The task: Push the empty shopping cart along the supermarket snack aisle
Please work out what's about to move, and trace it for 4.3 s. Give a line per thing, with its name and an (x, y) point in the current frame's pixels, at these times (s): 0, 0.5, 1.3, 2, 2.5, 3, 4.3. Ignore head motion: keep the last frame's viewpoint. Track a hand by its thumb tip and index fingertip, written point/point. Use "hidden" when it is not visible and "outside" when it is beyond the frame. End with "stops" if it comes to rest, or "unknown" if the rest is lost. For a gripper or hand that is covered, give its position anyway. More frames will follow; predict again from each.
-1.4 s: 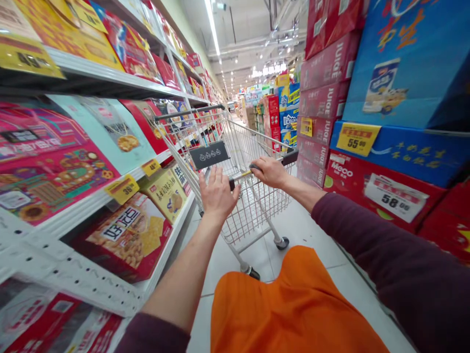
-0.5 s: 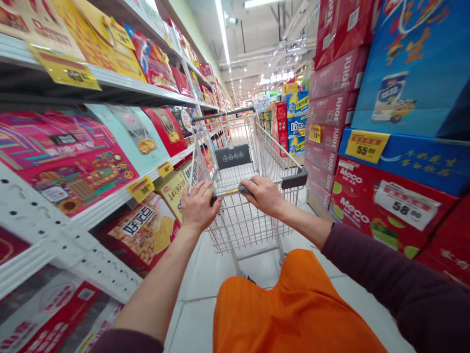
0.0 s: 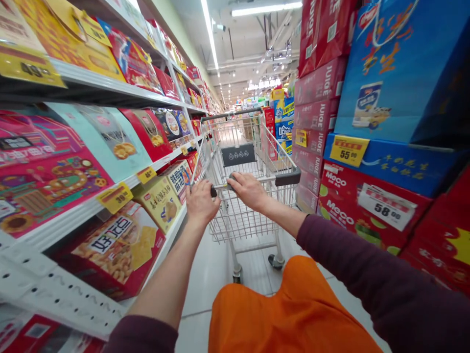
metal wire shopping cart: (245, 178) (254, 180) (260, 179) (256, 180) (254, 181) stops
dark gray cloth: (234, 182) (287, 171) (273, 175) (276, 175) (271, 175) (301, 171) (263, 180)
left hand: (216, 196)/(213, 186) (222, 195)/(221, 181) (227, 197)/(225, 179) (227, 200)/(223, 177) (230, 203)/(223, 178) (230, 203)/(223, 179) (260, 189)/(264, 176)
right hand: (234, 187)/(226, 182) (287, 175)/(279, 172) (268, 181)/(264, 175) (273, 178)/(269, 175) (267, 179)/(263, 172) (298, 171)/(293, 166) (265, 188)/(258, 167)

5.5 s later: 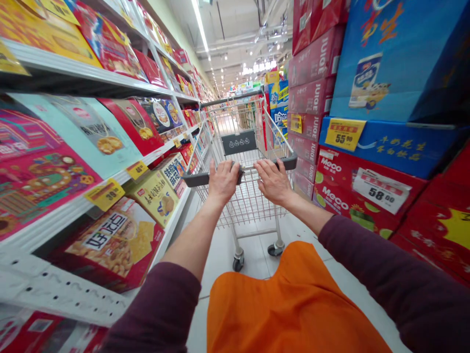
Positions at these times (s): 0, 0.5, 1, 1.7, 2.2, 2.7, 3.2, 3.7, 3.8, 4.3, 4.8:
dark gray cloth: (235, 174) (208, 178) (221, 175) (205, 175) (208, 176) (234, 173) (240, 174) (250, 172) (252, 172) (253, 171) (234, 174)
left hand: (235, 174)/(239, 167) (205, 177)/(211, 170) (219, 173)/(223, 167) (202, 177)/(206, 169) (204, 178)/(210, 169) (229, 174)/(235, 165) (238, 174)/(236, 163) (249, 171)/(250, 159) (248, 171)/(251, 160) (252, 169)/(256, 160) (229, 172)/(235, 163)
right hand: (259, 179)/(252, 165) (264, 179)/(257, 165) (280, 172)/(275, 157) (271, 176)/(264, 161) (275, 175)/(266, 160) (274, 177)/(268, 159) (271, 178)/(265, 161) (272, 178)/(267, 158) (273, 177)/(269, 159) (272, 179)/(267, 159) (275, 177)/(269, 160)

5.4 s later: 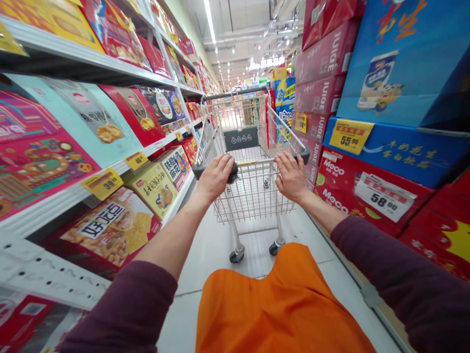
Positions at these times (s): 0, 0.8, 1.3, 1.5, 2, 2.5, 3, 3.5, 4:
dark gray cloth: (230, 171) (233, 169) (252, 165) (236, 163) (283, 152) (274, 155) (280, 157) (243, 161) (239, 162)
left hand: (228, 170)/(236, 160) (231, 171)/(238, 160) (251, 175)/(250, 149) (239, 178)/(231, 153) (237, 179)/(229, 162) (236, 182)/(229, 162) (225, 183)/(221, 161) (223, 186)/(219, 162) (217, 186)/(214, 164)
right hand: (278, 176)/(273, 159) (278, 176)/(275, 158) (256, 174)/(249, 157) (235, 170)/(229, 156) (284, 160)/(273, 155) (272, 164)/(264, 156) (284, 162)/(275, 155) (243, 169)/(234, 164) (238, 170)/(230, 164)

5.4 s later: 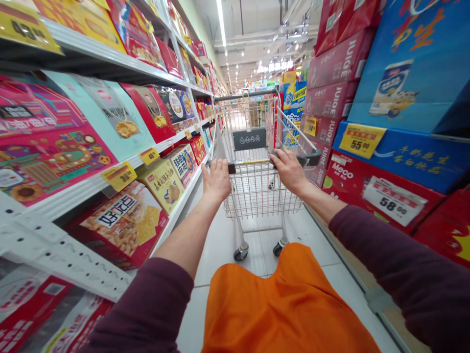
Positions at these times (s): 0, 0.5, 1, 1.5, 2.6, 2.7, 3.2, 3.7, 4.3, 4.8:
dark gray cloth: (277, 158) (291, 154) (295, 154) (287, 154) (239, 158) (238, 158) (271, 154) (300, 156) (288, 153) (266, 155)
left hand: (225, 178)/(227, 160) (237, 181)/(241, 160) (236, 180)/(234, 159) (233, 179)/(230, 157) stops
right hand: (276, 163)/(266, 157) (291, 159)/(280, 155) (295, 162)/(285, 154) (287, 160)/(275, 156) (240, 168)/(230, 162) (237, 168)/(229, 162) (272, 164)/(263, 158) (296, 161)/(297, 147) (290, 161)/(283, 154) (266, 165)/(258, 159)

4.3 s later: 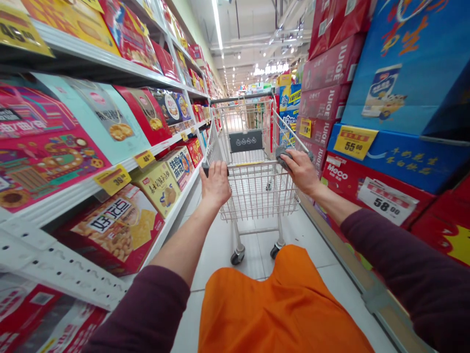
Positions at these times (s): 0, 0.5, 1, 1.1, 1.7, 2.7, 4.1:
dark gray cloth: (283, 156) (262, 158) (258, 159) (243, 159) (238, 161) (246, 169) (232, 165)
left hand: (226, 185)/(224, 163) (229, 185)/(225, 162) (225, 186)/(218, 162) (225, 186)/(219, 162) (221, 188)/(216, 163) (248, 180)/(245, 154) (231, 169)/(235, 161)
right hand: (285, 164)/(278, 157) (262, 168)/(254, 161) (259, 168)/(250, 161) (244, 170)/(235, 164) (239, 171)/(232, 165) (247, 183)/(238, 168) (270, 172)/(266, 161)

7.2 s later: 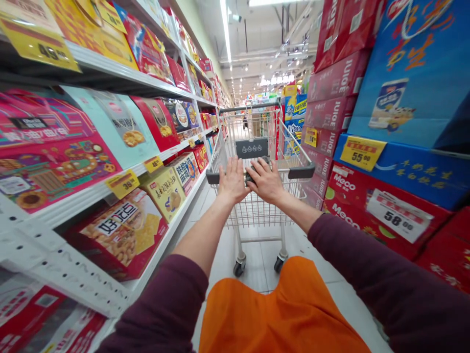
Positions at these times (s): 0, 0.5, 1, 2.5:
dark gray cloth: (251, 177) (285, 171) (273, 174) (243, 173)
left hand: (249, 182)/(242, 161) (240, 190)/(235, 171) (240, 190)/(234, 173) (226, 194)/(223, 171)
right hand: (248, 180)/(245, 168) (287, 171)/(277, 167) (274, 176)/(265, 169) (246, 182)/(235, 176)

